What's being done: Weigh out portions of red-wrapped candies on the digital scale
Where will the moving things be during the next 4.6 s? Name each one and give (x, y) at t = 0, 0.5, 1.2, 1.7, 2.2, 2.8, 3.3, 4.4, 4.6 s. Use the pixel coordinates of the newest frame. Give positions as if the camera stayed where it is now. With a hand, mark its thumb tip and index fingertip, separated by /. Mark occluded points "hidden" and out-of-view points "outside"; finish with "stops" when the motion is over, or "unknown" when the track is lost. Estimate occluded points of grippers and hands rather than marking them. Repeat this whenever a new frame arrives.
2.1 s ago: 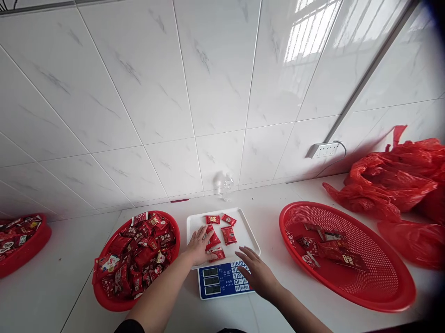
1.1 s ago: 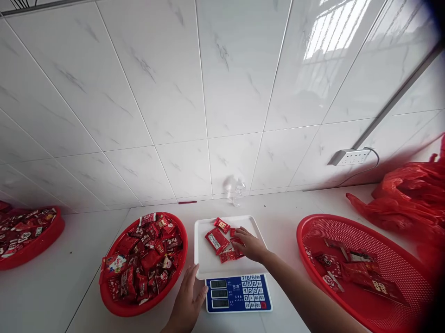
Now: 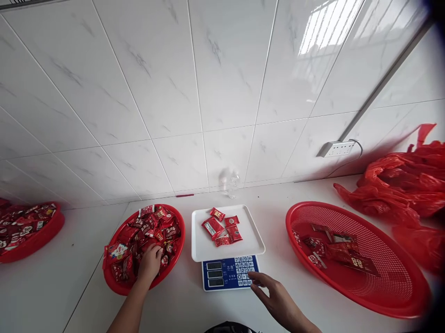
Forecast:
dark red patterned candy: hidden (179, 257) (234, 295) (234, 291) (236, 231) (233, 228) (225, 226) (221, 234) (221, 234)
left hand: (160, 248)/(164, 251) (181, 249)/(183, 256) (232, 293)/(232, 305) (230, 286)/(234, 298) (217, 275)/(215, 279) (177, 255)/(177, 251) (166, 257)/(163, 249) (158, 259)/(161, 258) (151, 248)/(151, 243)
right hand: (251, 283)/(246, 274) (242, 286)/(235, 279) (235, 285)/(242, 296) (238, 283)/(230, 300) (236, 242)/(233, 245) (232, 240)/(231, 231) (228, 246)/(224, 233) (246, 285)/(240, 279) (245, 284)/(239, 278)

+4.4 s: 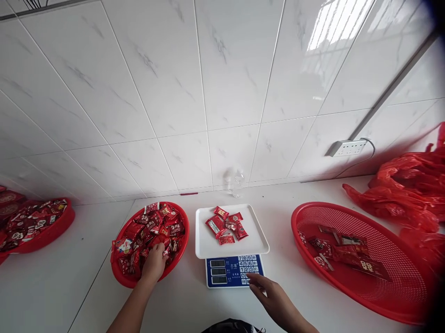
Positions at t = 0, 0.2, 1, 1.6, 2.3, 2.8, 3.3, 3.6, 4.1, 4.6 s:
large red packet with gold emblem: (216, 226) (216, 226) (216, 226) (216, 226) (216, 226) (216, 226) (211, 224) (204, 240) (200, 270) (202, 272)
dark maroon candy: hidden (155, 244) (221, 274) (231, 267) (233, 245) (234, 218) (230, 215) (230, 215) (227, 216) (222, 221)
red and white candy packet: hidden (160, 244) (217, 260) (212, 275) (206, 270) (206, 275) (201, 276) (203, 268) (209, 283) hidden
left hand: (163, 255)/(166, 254) (156, 244)/(156, 239) (213, 255)/(215, 252) (208, 262)/(212, 265) (207, 253)/(213, 259) (206, 257)/(212, 264) (201, 260)/(207, 266) (197, 251)/(204, 253) (201, 256)/(207, 260) (202, 260)/(206, 261)
right hand: (250, 283)/(243, 277) (248, 282)/(243, 277) (234, 278)/(228, 261) (232, 270)/(227, 262) (236, 241)/(236, 241) (237, 221)/(238, 213) (212, 230)/(211, 223) (210, 234)/(206, 233) (226, 228)/(228, 218) (211, 235)/(212, 219)

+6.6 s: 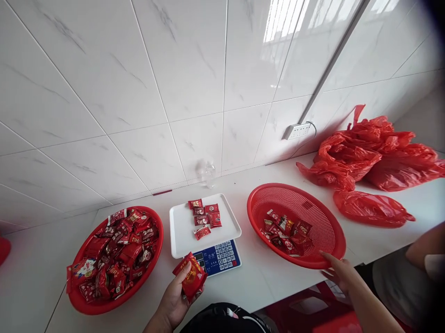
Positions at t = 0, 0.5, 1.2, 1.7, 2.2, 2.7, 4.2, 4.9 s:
red oval mesh basket: (296, 225) (296, 225) (296, 225) (296, 225) (296, 225) (315, 220) (319, 211) (319, 211)
small red candy with white print: (202, 233) (202, 233) (202, 233) (202, 233) (202, 233) (202, 233) (202, 233) (204, 223)
dark red patterned candy: (201, 220) (201, 220) (201, 220) (201, 220) (201, 220) (201, 220) (201, 220) (233, 223)

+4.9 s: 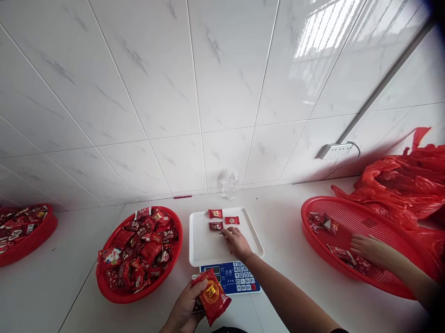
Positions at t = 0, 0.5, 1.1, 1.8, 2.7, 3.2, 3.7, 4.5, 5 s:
large red packet with gold emblem: (212, 295) (212, 295) (211, 295) (207, 295) (209, 301) (211, 300) (215, 300) (223, 293) (222, 240)
small red candy with gold label: (216, 214) (216, 214) (216, 214) (220, 228) (227, 231) (289, 241) (284, 246) (280, 242) (280, 242)
small red candy with round logo: (232, 220) (232, 220) (236, 223) (241, 226) hidden hidden hidden (285, 254) (285, 254)
small red candy with white print: (226, 234) (282, 255) (279, 267) stops
dark red patterned candy: (254, 240) (283, 248) (279, 258) stops
dark maroon candy: (216, 226) (216, 226) (216, 226) (222, 235) hidden hidden hidden (292, 261) (292, 261)
red and white candy packet: (197, 301) (198, 298) (196, 300) (193, 301) (195, 307) (196, 309) (201, 307) (210, 301) (213, 287)
left hand: (208, 279)/(209, 276) (208, 279)/(210, 279) (206, 279)/(207, 277) (204, 279)/(205, 277) (207, 286)/(206, 285) (207, 285)/(206, 283) (212, 285)/(212, 282) (221, 280)/(220, 274) (218, 284)/(216, 275)
right hand: (225, 235)/(219, 231) (283, 253)/(284, 246) (215, 228)/(217, 212) (218, 237)/(216, 226) (231, 232)/(225, 230) (286, 240)/(284, 238) (285, 260)/(285, 251) (246, 278)/(240, 266) (224, 276)/(219, 270)

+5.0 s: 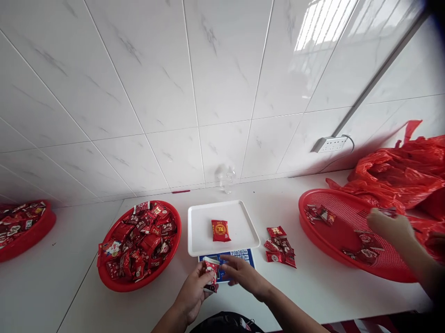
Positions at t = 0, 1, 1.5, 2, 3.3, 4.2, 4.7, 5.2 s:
red and white candy packet: (211, 274) (230, 216) stops
left hand: (215, 271)/(214, 263) (162, 247)/(162, 242) (167, 246)/(172, 237) (157, 237)/(156, 234) unknown
right hand: (221, 262)/(217, 258) (229, 268)/(225, 269) (231, 270)/(226, 269) (228, 271)/(224, 270) (236, 230)/(240, 218) (236, 263)/(233, 256) (236, 270)/(230, 262) (237, 272)/(231, 264)

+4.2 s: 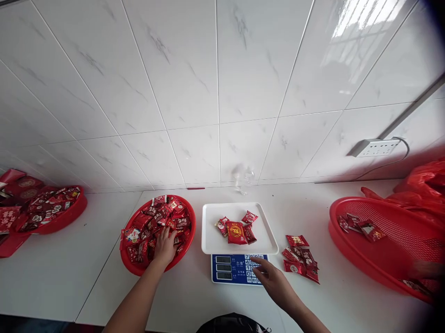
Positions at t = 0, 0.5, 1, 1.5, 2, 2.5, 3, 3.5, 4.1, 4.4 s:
slim red candy packet: hidden hidden hidden hidden (182, 213) (173, 214) (232, 219) (236, 213) stops
left hand: (174, 245)/(176, 232) (175, 239)/(177, 231) (174, 232)/(175, 225) (175, 229)/(175, 229) (180, 218)/(182, 208) (177, 214)/(179, 208) (224, 226)/(226, 222) (180, 231)/(179, 227) (181, 231)/(182, 226) (182, 232)/(184, 229)
right hand: (252, 267)/(249, 259) (252, 275)/(245, 265) (253, 276)/(246, 267) (253, 279)/(246, 270) (253, 280)/(246, 270) (253, 283)/(245, 272) (254, 286)/(246, 274) (252, 300)/(245, 290) (253, 304)/(246, 289) (253, 304)/(245, 289)

